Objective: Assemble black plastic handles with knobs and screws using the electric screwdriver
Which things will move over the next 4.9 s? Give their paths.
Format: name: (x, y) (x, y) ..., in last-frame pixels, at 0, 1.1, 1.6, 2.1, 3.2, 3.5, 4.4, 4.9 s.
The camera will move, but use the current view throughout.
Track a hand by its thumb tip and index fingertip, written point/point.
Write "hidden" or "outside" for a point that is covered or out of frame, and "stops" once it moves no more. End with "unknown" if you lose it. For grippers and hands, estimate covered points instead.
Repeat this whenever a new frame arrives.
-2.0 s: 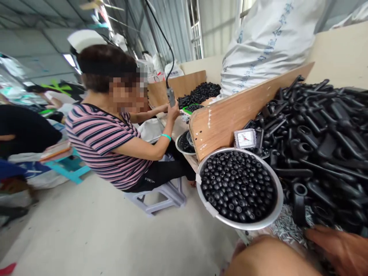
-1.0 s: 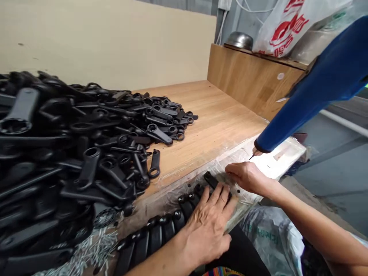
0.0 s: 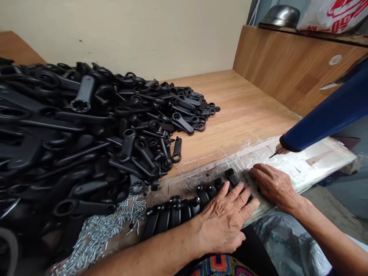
left hand: (247, 239)/(259, 202) (249, 238)/(262, 211) unknown
right hand: (260, 176)/(251, 175) (194, 190)/(196, 202) (120, 232)/(118, 236) (115, 218)/(116, 225) (227, 181)/(225, 186) (222, 179)/(224, 184) (236, 260)/(221, 254) (213, 248)/(205, 245)

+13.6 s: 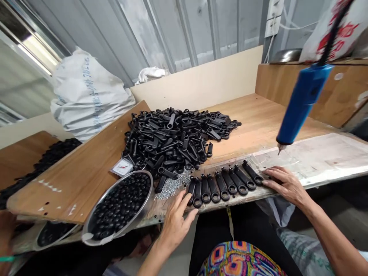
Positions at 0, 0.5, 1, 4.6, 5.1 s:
left hand: (193, 209)/(191, 195) (192, 203)/(194, 192) (214, 199)/(219, 191) unknown
right hand: (266, 181)/(263, 173) (262, 183)/(257, 176) (262, 183)/(256, 177) (141, 197)/(132, 208) (162, 190)/(156, 189)

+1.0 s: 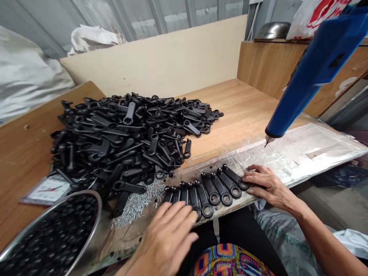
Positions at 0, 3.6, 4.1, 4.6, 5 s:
right hand: (249, 189)/(241, 181) outside (113, 224)/(104, 223) (144, 190)/(133, 195) (165, 231)/(158, 219)

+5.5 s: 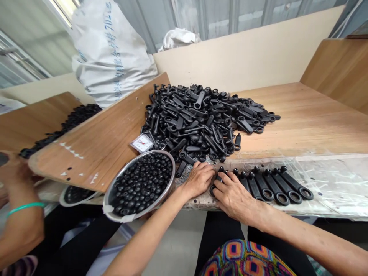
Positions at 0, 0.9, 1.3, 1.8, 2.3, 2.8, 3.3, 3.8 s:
black plastic handle with knob: hidden hidden (225, 189) (223, 188) (224, 189) (223, 186) (220, 181) (220, 181)
black plastic handle with knob: (237, 189) (237, 189) (237, 189) (237, 189) (237, 184) (233, 186) (235, 183) (229, 179)
left hand: (212, 176)/(213, 177) (207, 178)/(209, 180) (220, 207)/(221, 205) (212, 206)/(219, 210) (223, 210)/(226, 203) (227, 205)/(228, 204) (239, 208)/(243, 204) (254, 207)/(261, 202)
right hand: (218, 199)/(216, 194) (220, 206)/(218, 202) (232, 206)/(233, 204) (229, 206)/(225, 206) (242, 202)/(239, 199) (240, 202)/(236, 203) (273, 201)/(267, 198) (275, 202)/(269, 198)

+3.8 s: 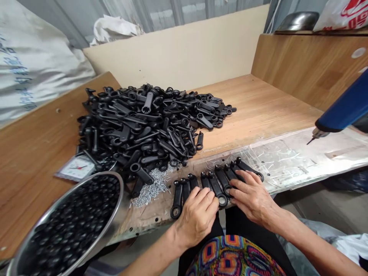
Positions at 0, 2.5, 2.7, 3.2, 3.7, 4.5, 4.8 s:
blue electric screwdriver: (348, 106) (348, 106) (288, 97) (301, 113) (300, 112) (292, 118) (293, 113)
left hand: (215, 208)/(220, 201) (258, 207)/(263, 174) (258, 208)/(264, 173) (255, 206)/(266, 173) (256, 205)/(267, 172) (253, 197)/(268, 173) (254, 199)/(266, 173)
right hand: (233, 196)/(228, 194) (275, 114)/(281, 91) (261, 115)/(267, 91) (292, 113)/(267, 94) (278, 126)/(259, 102) (240, 149)/(241, 123) (242, 143)/(249, 108)

